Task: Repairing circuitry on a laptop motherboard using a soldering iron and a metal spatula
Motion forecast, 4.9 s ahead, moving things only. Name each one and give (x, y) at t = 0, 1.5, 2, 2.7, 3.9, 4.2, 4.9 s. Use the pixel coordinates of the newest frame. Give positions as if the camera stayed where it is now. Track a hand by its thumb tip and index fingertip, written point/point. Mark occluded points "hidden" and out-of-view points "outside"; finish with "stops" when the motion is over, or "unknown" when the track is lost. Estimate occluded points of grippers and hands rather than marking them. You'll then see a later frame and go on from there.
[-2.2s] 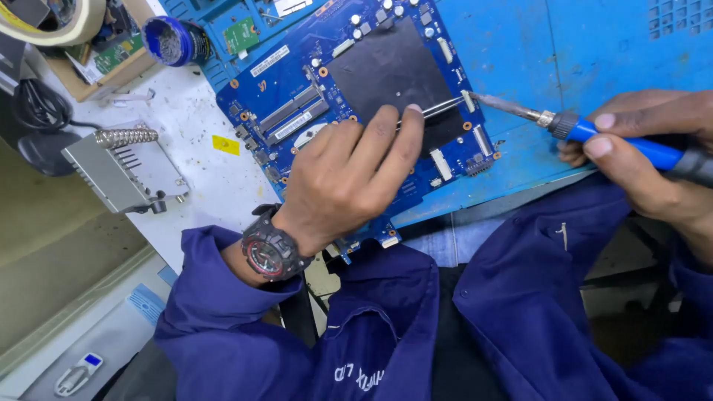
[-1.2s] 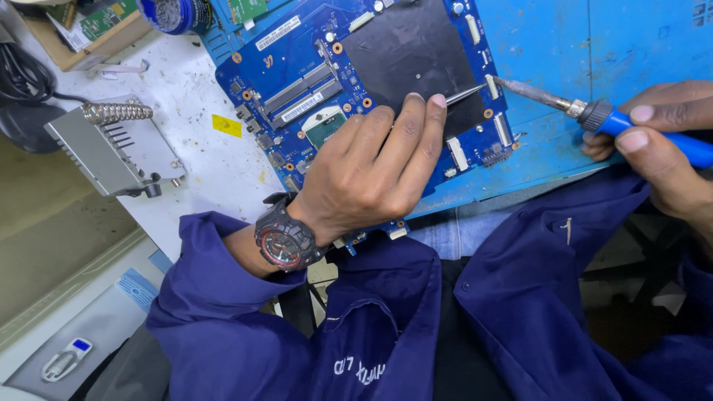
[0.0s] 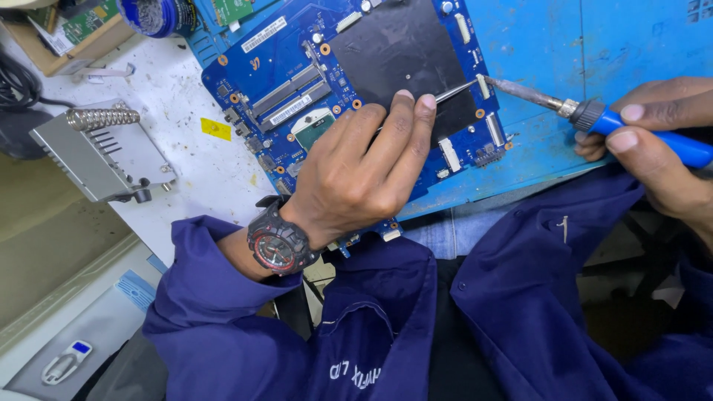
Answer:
right hand: (610, 135)/(578, 137) (610, 134)/(585, 134) (615, 125)/(614, 110) (611, 127)/(608, 113) (601, 120)/(591, 138) (599, 132)/(578, 137) (611, 131)/(581, 138)

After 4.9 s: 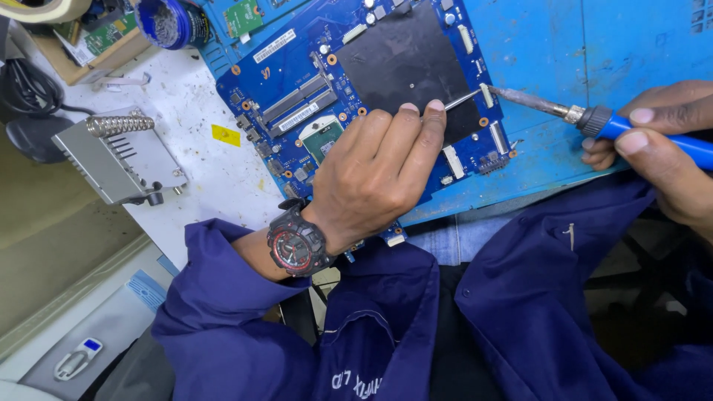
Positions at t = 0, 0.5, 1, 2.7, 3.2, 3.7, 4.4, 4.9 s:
blue-handled soldering iron: (594, 121) (600, 119) (620, 117) (648, 121) (656, 118) (624, 123) stops
metal tweezers: (450, 105) (456, 102) (440, 106) (429, 107) stops
left hand: (428, 111)/(436, 107) (440, 106)/(442, 110) (426, 104)/(420, 128) (413, 106)/(413, 124) (413, 104)/(415, 124) (420, 104)/(419, 126) stops
right hand: (619, 138)/(589, 144) (622, 131)/(598, 142) (639, 128)/(624, 135) (674, 141)/(648, 138) (674, 146)/(642, 146) (660, 141)/(665, 117) (656, 137)/(664, 111) (662, 142)/(669, 113)

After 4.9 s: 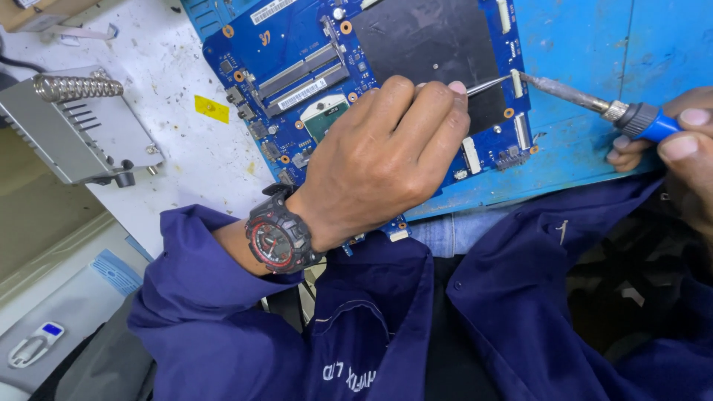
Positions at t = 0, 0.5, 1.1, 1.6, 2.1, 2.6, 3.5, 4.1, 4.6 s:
blue-handled soldering iron: (637, 120) (627, 122) (627, 125) (616, 131) (614, 132) (616, 131) (627, 128) (625, 136) (605, 148)
left hand: (457, 87)/(447, 110) (454, 88)/(455, 96) (464, 87)/(460, 99) (450, 101)/(459, 96) (451, 102)/(461, 96) (459, 96)/(452, 106) (463, 96)/(464, 99) (451, 102)/(462, 99) (445, 102)/(459, 99)
right hand: (671, 145)/(681, 116) (657, 138)/(638, 130) (665, 142)/(669, 121) (649, 153)/(655, 132) (646, 149)/(642, 142) (641, 141)/(617, 147) (659, 140)/(647, 133) (663, 150)/(649, 139) (636, 173)/(647, 152)

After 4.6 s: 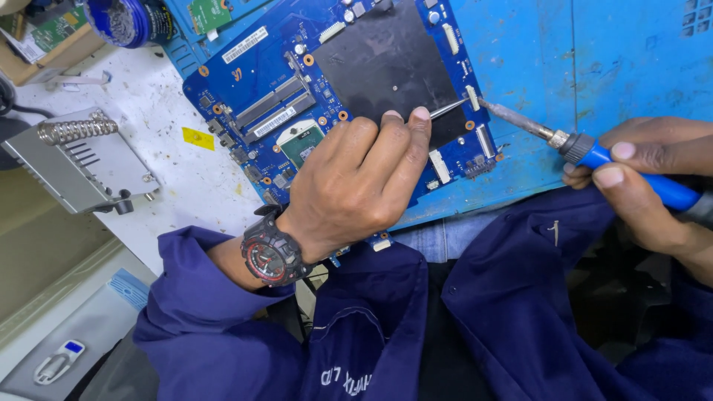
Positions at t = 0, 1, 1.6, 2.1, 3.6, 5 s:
left hand: (413, 117)/(423, 114) (410, 128)/(425, 116) (410, 128)/(429, 118) (413, 121)/(428, 117) (411, 135)/(432, 123) (415, 131)/(432, 124)
right hand: (606, 171)/(615, 150) (597, 166)/(587, 153) (588, 160)/(569, 176) (585, 165)/(563, 181) (596, 159)/(576, 173) (590, 161)/(573, 183)

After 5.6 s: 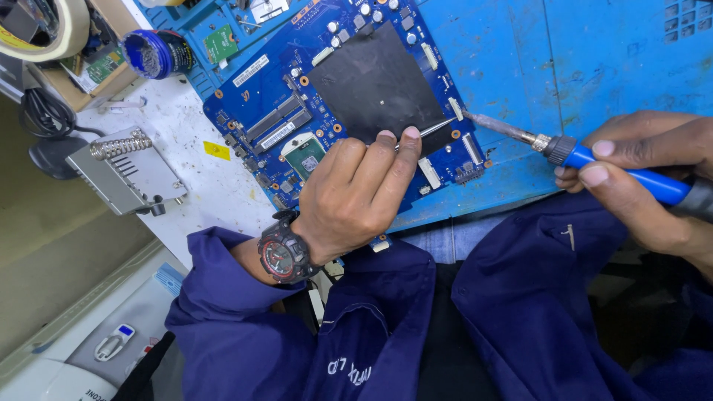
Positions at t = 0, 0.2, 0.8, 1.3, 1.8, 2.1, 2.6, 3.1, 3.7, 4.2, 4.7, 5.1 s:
blue-handled soldering iron: (559, 149) (558, 151) (560, 150) (559, 152) (556, 148) (556, 147) (555, 147) (557, 147) (559, 145) (562, 142) (631, 122) (673, 110)
metal tweezers: (424, 131) (425, 132) (425, 132) (423, 133) (423, 132) (424, 131) (419, 128) (421, 127) (423, 129) (424, 127) (415, 132) (403, 134)
left hand: (398, 140)/(412, 134) (397, 139)/(412, 133) (398, 138)/(411, 133) (401, 140)/(409, 134) (400, 138)/(409, 134) (400, 138)/(409, 132) (395, 134)/(406, 128) (388, 131)/(410, 126) (396, 135)/(409, 129) (400, 135)/(410, 129) (397, 132)/(402, 131) (392, 131)/(386, 154)
right hand: (579, 164)/(565, 182) (577, 166)/(565, 181) (578, 161)/(568, 174) (581, 167)/(566, 177) (577, 164)/(563, 177) (574, 167)/(560, 169) (577, 166)/(561, 173) (572, 158)/(568, 176) (576, 155)/(566, 168) (582, 152)/(571, 164) unknown

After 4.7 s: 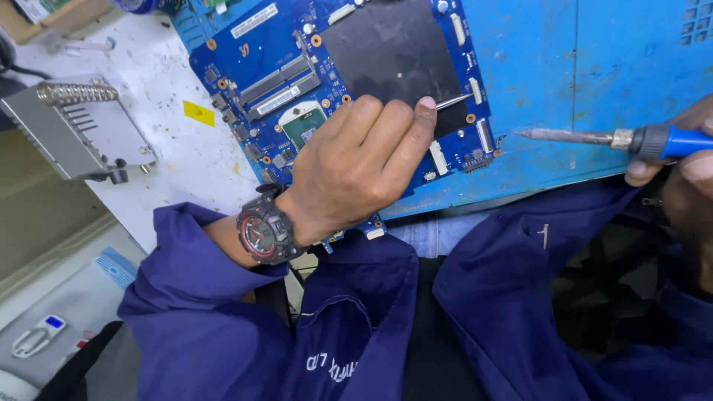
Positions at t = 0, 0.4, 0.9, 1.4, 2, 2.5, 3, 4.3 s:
blue-handled soldering iron: (624, 125) (653, 119) (632, 114) (625, 116) (591, 148) stops
metal tweezers: (441, 106) (432, 106) (430, 102) (428, 104) (427, 104) (427, 104) (429, 111) (431, 113)
left hand: (420, 105)/(427, 103) (421, 101)/(408, 127) (414, 99)/(407, 124) (412, 100)/(406, 127) (412, 101)/(405, 127) (423, 107)/(408, 128) (418, 107)/(408, 137) (412, 109)/(406, 139)

